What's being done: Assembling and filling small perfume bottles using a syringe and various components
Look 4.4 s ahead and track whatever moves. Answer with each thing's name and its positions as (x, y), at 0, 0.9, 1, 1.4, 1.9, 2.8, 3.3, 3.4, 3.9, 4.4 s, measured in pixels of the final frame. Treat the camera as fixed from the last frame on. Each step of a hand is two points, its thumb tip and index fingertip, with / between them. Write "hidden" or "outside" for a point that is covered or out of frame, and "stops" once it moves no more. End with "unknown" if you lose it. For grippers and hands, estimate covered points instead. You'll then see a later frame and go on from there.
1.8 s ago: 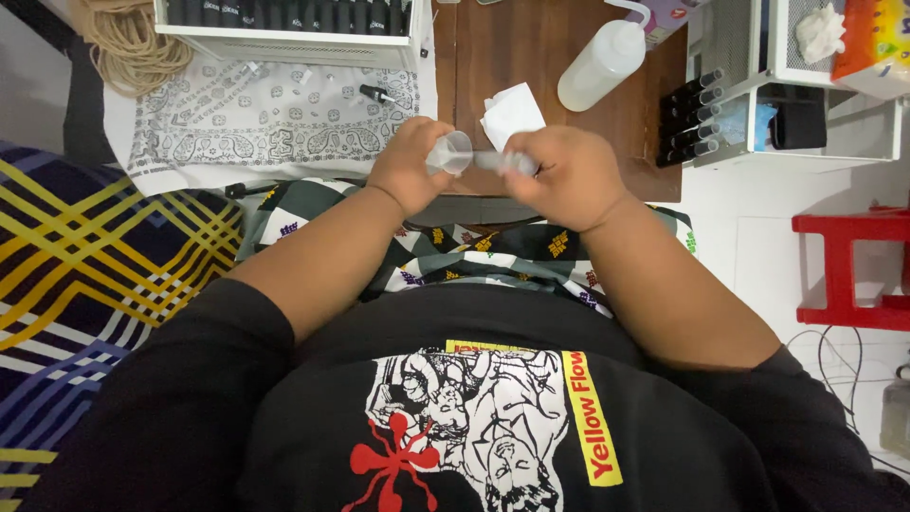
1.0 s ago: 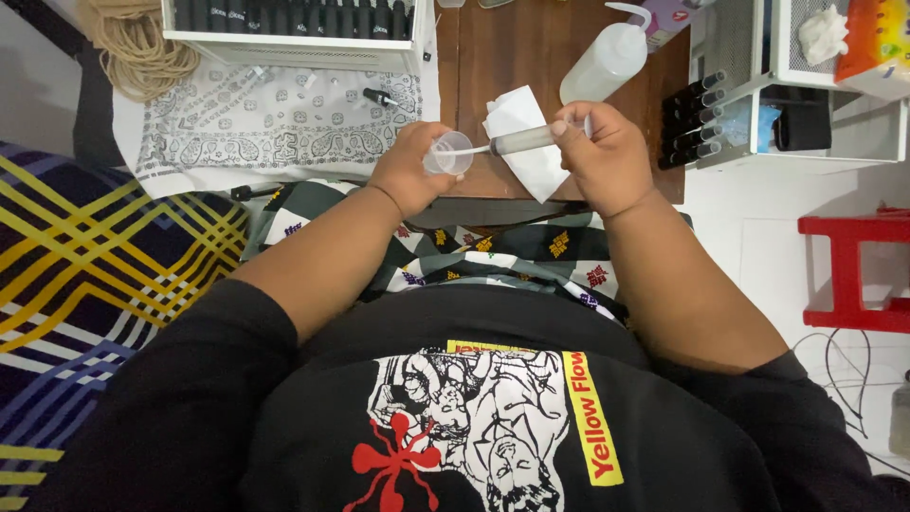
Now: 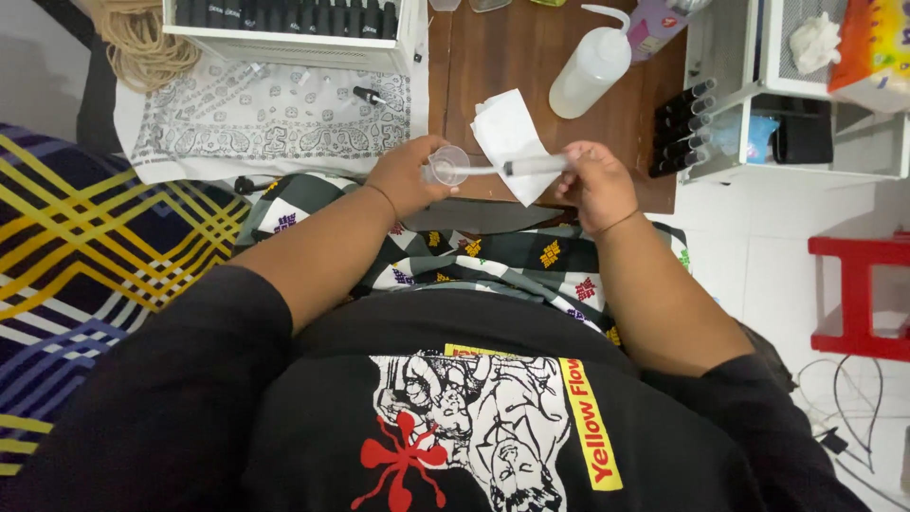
clear plastic measuring cup: (446, 166) (460, 163) (460, 161) (458, 152) (454, 142) stops
plastic syringe with thin tube: (539, 165) (544, 164) (543, 165) (569, 146) (570, 148) (568, 149) (565, 145) (568, 145) (582, 139) (582, 139)
left hand: (457, 196)/(451, 147) (468, 191)/(457, 148) (468, 188)/(459, 147) (467, 179)/(455, 142) (465, 166)/(443, 131) (429, 167)/(421, 127) (393, 182)/(379, 152) (393, 189)/(376, 154) (367, 174)/(360, 155) (245, 40)/(237, 34)
right hand: (570, 153)/(567, 148) (572, 154)/(572, 149) (572, 152)/(570, 148) (598, 141)/(595, 139) (590, 141)/(591, 145) (586, 143)/(601, 132) (555, 160)/(568, 137) (546, 159)/(555, 138) (495, 177)/(503, 126) (516, 154)/(524, 129)

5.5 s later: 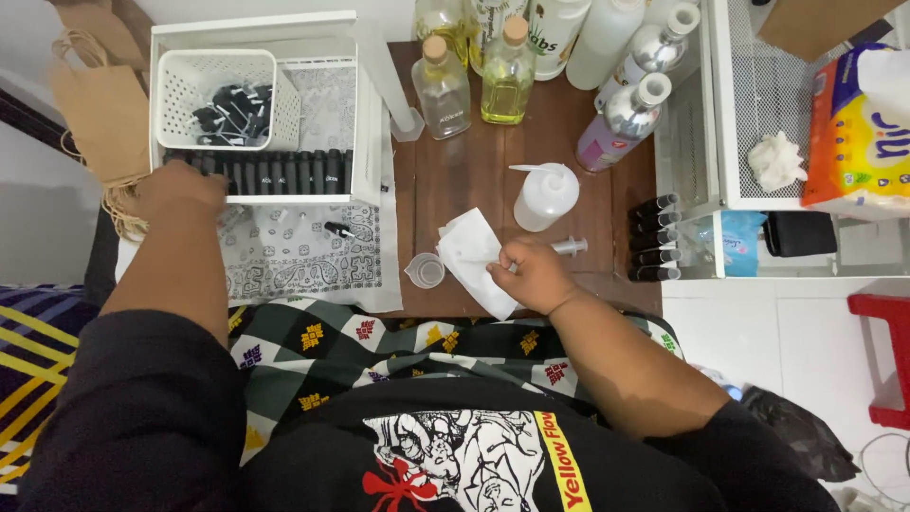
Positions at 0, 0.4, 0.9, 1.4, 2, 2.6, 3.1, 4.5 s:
clear plastic measuring cup: (425, 270) (425, 270) (425, 270) (425, 270) (427, 269) (464, 250) (485, 303) (451, 424)
small black perfume bottle: hidden hidden (195, 182) (323, 317) (294, 325) (293, 320) (278, 417) (366, 479)
left hand: (221, 176)/(189, 185) (217, 177)/(192, 189) (207, 202)/(192, 198) (322, 303)/(338, 306) (281, 305)/(313, 310) (281, 308)/(301, 299) (291, 458)/(312, 406) outside/(369, 434)
right hand: (491, 268)/(507, 268) (489, 268)/(505, 269) (484, 265)/(494, 266) (462, 276)/(468, 249) (417, 290)/(442, 247) (452, 266)/(483, 225) (485, 320)/(518, 256) (449, 463)/(463, 358)

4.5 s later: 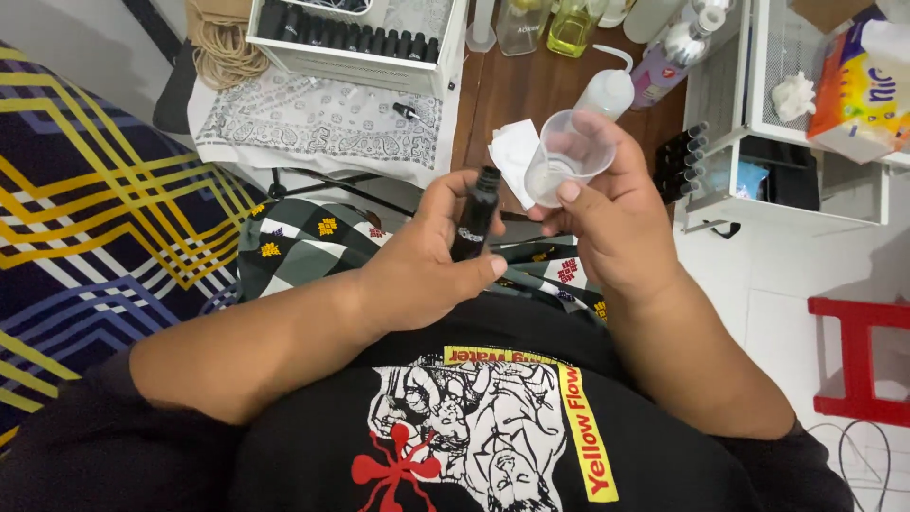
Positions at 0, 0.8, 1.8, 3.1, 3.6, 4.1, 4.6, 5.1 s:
clear plastic measuring cup: (567, 158) (562, 175) (552, 183) (552, 187) (549, 187) stops
small black perfume bottle: (476, 215) (494, 227) (496, 231) stops
left hand: (498, 262)/(484, 182) (499, 244)/(515, 200) (497, 244)/(518, 205) (502, 244)/(521, 204) (497, 253)/(519, 210) stops
right hand: (561, 187)/(579, 121) (562, 211)/(590, 144) (538, 225)/(575, 140) (534, 228)/(564, 157) (537, 225)/(560, 160) (536, 227)/(556, 164) (534, 226)/(551, 165) (533, 225)/(548, 164)

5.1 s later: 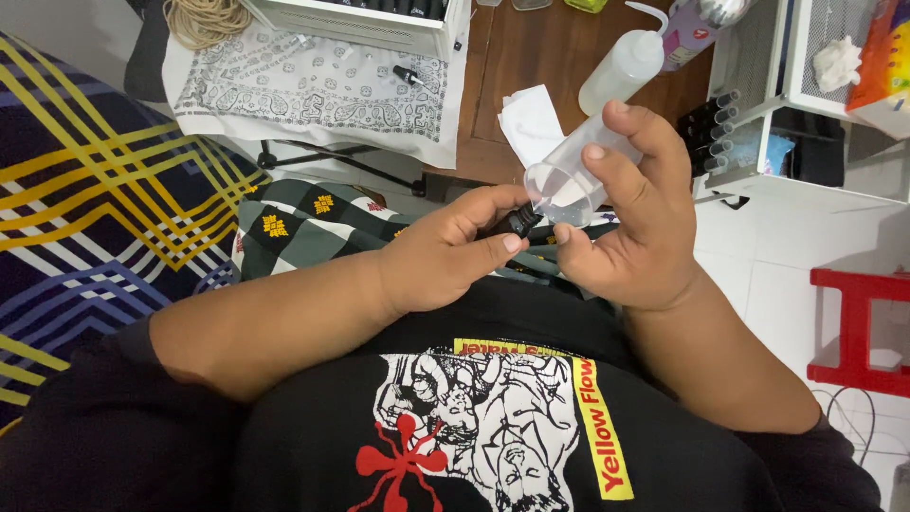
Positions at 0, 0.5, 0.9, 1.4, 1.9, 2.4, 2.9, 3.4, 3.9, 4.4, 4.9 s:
clear plastic measuring cup: (576, 175) (572, 171) (566, 166) (557, 163) (551, 159) (546, 153) (528, 155) (515, 155) (497, 164) (502, 170) (511, 182)
small black perfume bottle: (513, 225) (513, 223) (511, 221) (509, 220) (506, 219) (501, 215) stops
left hand: (516, 242)/(539, 196) (514, 241)/(538, 197) (511, 241)/(533, 198) (510, 239)/(531, 196) (507, 236)/(531, 197) (502, 232)/(525, 190) (497, 234)/(522, 195) (492, 232)/(520, 190) (489, 230)/(516, 184) (490, 227)/(514, 193) (486, 229)/(513, 196)
right hand: (564, 218)/(588, 152) (561, 221)/(583, 155) (556, 220)/(578, 153) (550, 219)/(573, 150) (546, 217)/(565, 152) (542, 212)/(555, 150) (534, 215)/(541, 152) (529, 212)/(523, 160) (522, 247)/(507, 191) (519, 246)/(503, 200) (509, 237)/(509, 223)

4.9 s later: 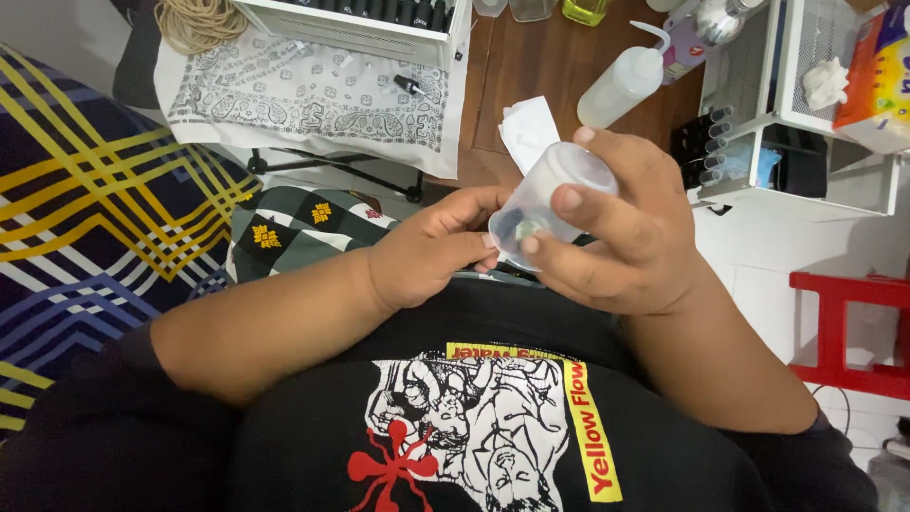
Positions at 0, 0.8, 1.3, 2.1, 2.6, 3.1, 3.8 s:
clear plastic measuring cup: (553, 206) (575, 199) (664, 123) (652, 142) stops
small black perfume bottle: (506, 228) (504, 231) (500, 209) (591, 229) (640, 254) (712, 290) (457, 129)
left hand: (498, 240)/(523, 207) (507, 253)/(522, 222) (506, 232)/(524, 205) (591, 268)/(605, 186) (704, 339)/(690, 346) (706, 314)/(747, 252) (466, 140)/(462, 126)
right hand: (527, 251)/(530, 238) (559, 258)/(561, 228) (677, 130)/(667, 108) (659, 155)/(656, 153) (620, 174)/(613, 171) (597, 185)/(635, 170) (572, 185)/(632, 160)

